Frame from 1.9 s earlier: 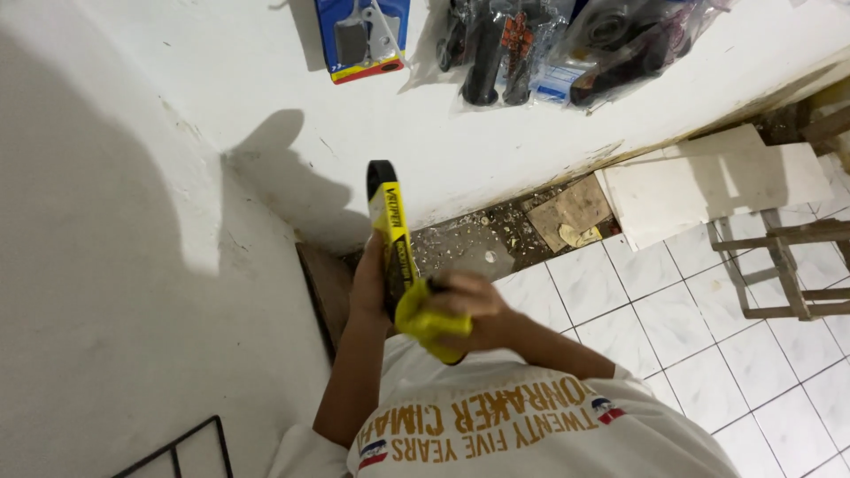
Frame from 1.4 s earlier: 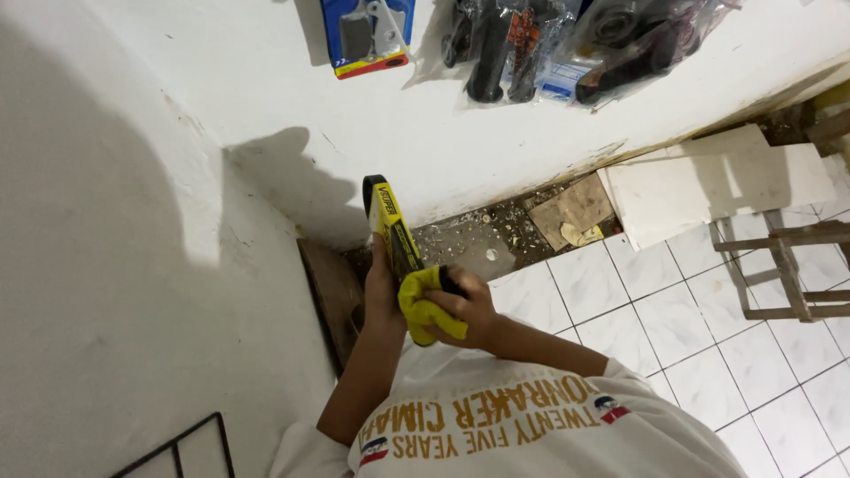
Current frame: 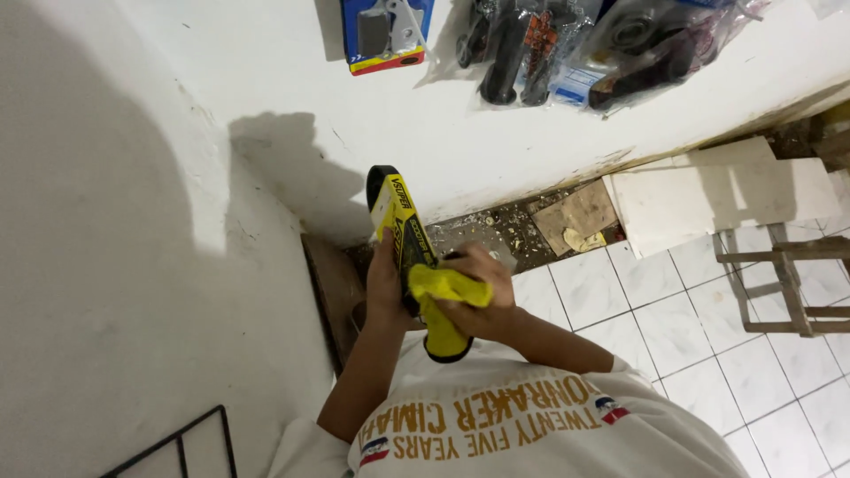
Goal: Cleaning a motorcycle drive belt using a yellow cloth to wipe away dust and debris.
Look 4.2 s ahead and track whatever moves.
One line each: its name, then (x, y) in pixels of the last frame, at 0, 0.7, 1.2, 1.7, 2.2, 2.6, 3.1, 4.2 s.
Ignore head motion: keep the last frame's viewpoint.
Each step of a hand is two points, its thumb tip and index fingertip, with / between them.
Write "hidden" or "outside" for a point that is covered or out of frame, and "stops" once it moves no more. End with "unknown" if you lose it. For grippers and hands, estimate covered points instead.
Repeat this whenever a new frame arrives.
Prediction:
black drive belt in yellow cardboard sleeve: (402, 243) (407, 243) (446, 266) (444, 259) (431, 251) (434, 254) (443, 257) (447, 260)
yellow cloth with black trim: (445, 303) (457, 311) (512, 226) (495, 236) (463, 253) (416, 291) (424, 285) (447, 261)
left hand: (387, 231)/(410, 228) (388, 236)/(402, 231) (428, 266)/(432, 236) (411, 261)/(438, 255) (392, 257)/(427, 249) (395, 258)/(425, 251) (414, 271)/(434, 263) (414, 267)/(439, 252)
right hand: (430, 291)/(440, 270) (439, 302)/(446, 273) (505, 205)/(513, 196) (487, 222)/(493, 207) (456, 254)/(473, 233) (409, 313)/(406, 286) (427, 278)/(431, 256) (424, 266)/(456, 243)

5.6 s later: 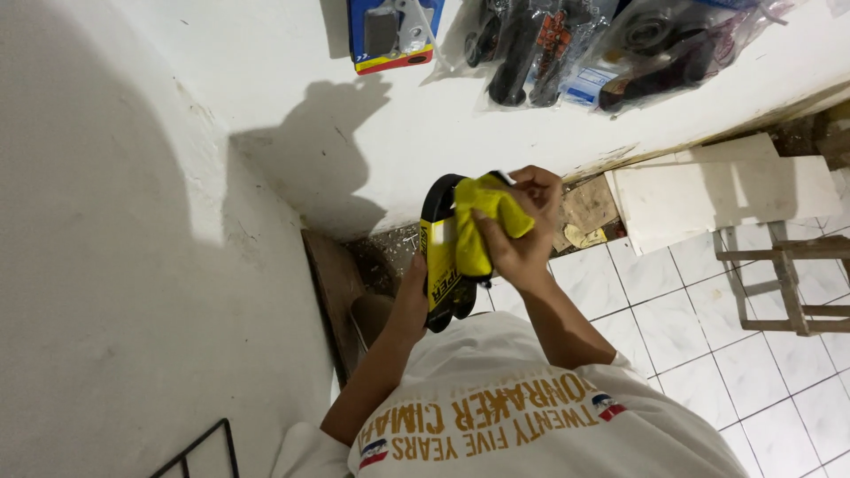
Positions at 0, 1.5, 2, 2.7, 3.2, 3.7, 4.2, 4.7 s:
black drive belt in yellow cardboard sleeve: (449, 254) (438, 252) (452, 257) (428, 244) (426, 241) (431, 247) (433, 249) (437, 254)
yellow cloth with black trim: (487, 220) (475, 235) (466, 239) (436, 243) (413, 280) (414, 275) (418, 267) (431, 249)
left hand: (416, 257)/(445, 250) (402, 259)/(437, 250) (423, 260)/(443, 242) (398, 250)/(428, 237) (403, 261)/(418, 246) (407, 270)/(419, 256) (406, 268)/(424, 253) (405, 266)/(430, 256)
right hand: (477, 211)/(486, 187) (493, 223)/(489, 204) (474, 221)/(501, 220) (419, 279)/(445, 234) (416, 303)/(424, 274) (422, 293)/(416, 277) (430, 274)/(430, 261) (433, 254)/(430, 247)

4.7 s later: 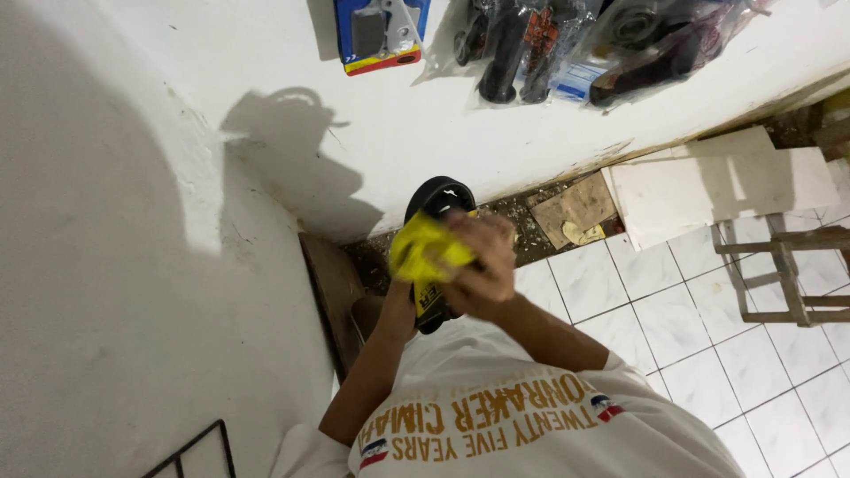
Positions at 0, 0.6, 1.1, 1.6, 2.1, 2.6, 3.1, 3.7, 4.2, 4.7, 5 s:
black drive belt in yellow cardboard sleeve: (436, 255) (442, 260) (441, 261) (439, 259) (443, 263) (443, 264) (429, 243) (442, 256) (438, 252) (438, 252) (423, 237)
yellow cloth with black trim: (428, 250) (466, 204) (466, 211) (461, 217) (468, 223) (468, 225) (414, 271) (476, 197) (494, 189) (495, 198) (407, 297)
left hand: (403, 267)/(428, 257) (406, 269)/(441, 258) (403, 269)/(438, 257) (401, 268)/(436, 256) (398, 266)/(436, 256) (396, 265)/(438, 255) (405, 269)/(414, 253) (406, 266)/(434, 252) (401, 262)/(433, 250) (400, 262)/(435, 252) (385, 247)/(419, 237)
right hand: (430, 255)/(426, 248) (461, 236)/(459, 212) (463, 236)/(462, 215) (464, 244)/(461, 227) (465, 266)/(464, 235) (464, 273)/(463, 240) (442, 280)/(430, 273) (457, 236)/(465, 216) (480, 229)/(486, 207) (487, 230)/(491, 203) (430, 316)/(417, 313)

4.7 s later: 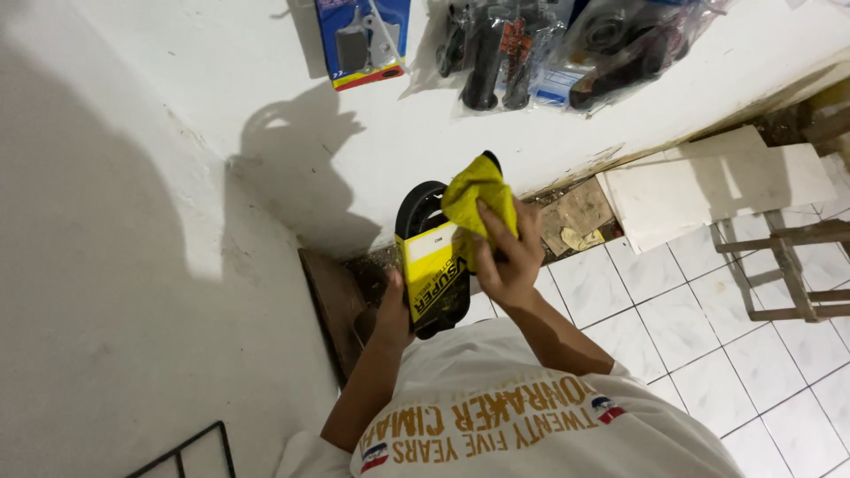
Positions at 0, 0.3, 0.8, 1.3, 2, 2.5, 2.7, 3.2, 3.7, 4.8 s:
black drive belt in yellow cardboard sleeve: (430, 262) (414, 247) (405, 246) (395, 241) (378, 243) (370, 245) (367, 242) (367, 241) (371, 241) (392, 245)
yellow cloth with black trim: (478, 204) (399, 305) (395, 318) (395, 325) (436, 241) (427, 244) (383, 330) (385, 324) (390, 332) (414, 280)
left hand: (393, 273)/(427, 261) (377, 259)/(410, 248) (368, 262)/(398, 245) (355, 258)/(389, 239) (343, 263)/(374, 236) (337, 265)/(371, 234) (335, 264)/(374, 238) (337, 269)/(372, 240) (337, 269)/(375, 242) (355, 267)/(389, 243)
right hand: (472, 236)/(474, 210) (423, 323)/(409, 320) (417, 339)/(410, 332) (419, 341)/(400, 337) (438, 266)/(435, 248) (429, 268)/(426, 246) (408, 347)/(388, 338) (411, 339)/(391, 334) (412, 343)/(393, 341) (435, 307)/(420, 293)

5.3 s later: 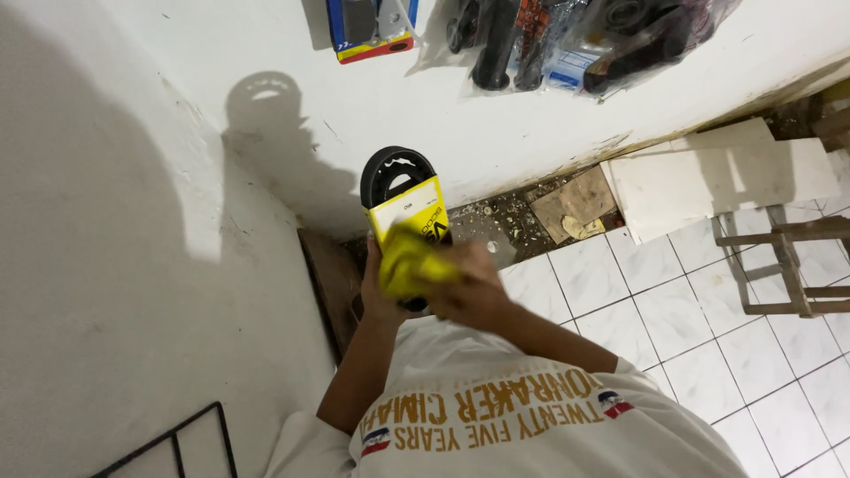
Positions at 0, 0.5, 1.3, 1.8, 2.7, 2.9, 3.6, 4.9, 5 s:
black drive belt in yellow cardboard sleeve: (408, 226) (418, 229) (429, 244) (431, 245) (443, 253) (441, 251) (446, 255) (403, 246) (395, 248)
yellow cloth with black trim: (413, 263) (408, 279) (464, 209) (461, 208) (480, 182) (460, 212) (505, 181) (397, 312) (395, 320)
left hand: (369, 244)/(403, 228) (378, 244)/(412, 233) (391, 254)/(422, 241) (393, 255)/(425, 243) (406, 257)/(443, 251) (405, 258)/(441, 252) (403, 257)/(436, 250) (410, 242)/(433, 252) (409, 242)/(431, 251)
right hand: (431, 309)/(413, 285) (427, 297)/(417, 292) (464, 233)/(462, 223) (461, 233)/(454, 221) (464, 226)/(469, 202) (466, 236)/(466, 206) (501, 202)/(507, 174) (423, 316)/(411, 312) (422, 335)/(413, 329)

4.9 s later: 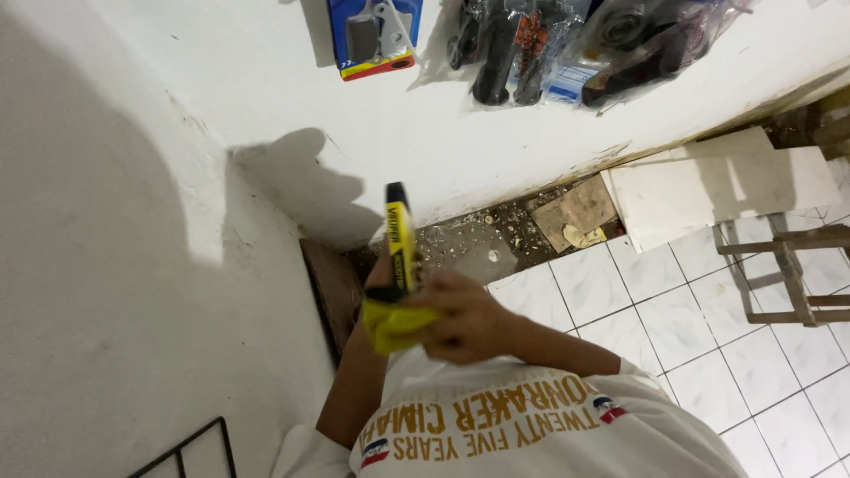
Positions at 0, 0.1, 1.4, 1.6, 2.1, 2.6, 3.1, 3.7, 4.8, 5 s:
black drive belt in yellow cardboard sleeve: (402, 255) (395, 257) (411, 253) (412, 257) (439, 273) (455, 297) (452, 303) (442, 300) (449, 307) (445, 310)
yellow cloth with black trim: (397, 320) (395, 328) (407, 331) (405, 325) (446, 260) (491, 216) (465, 228) (471, 243) (468, 229) (487, 228)
left hand: (410, 251)/(432, 261) (409, 251)/(431, 259) (394, 230)/(420, 250) (396, 233)/(417, 245) (433, 261)/(428, 225) (454, 286)/(445, 237) (451, 298)/(445, 262) (440, 272)/(435, 259) (447, 304)/(444, 275) (445, 297)/(438, 278)
right hand: (423, 324)/(411, 320) (422, 343)/(413, 337) (425, 341)/(438, 344) (426, 341)/(414, 332) (469, 279)/(447, 262) (509, 214)/(492, 192) (481, 232)/(462, 212) (492, 265)/(475, 245) (491, 231)/(477, 218) (509, 238)/(491, 215)

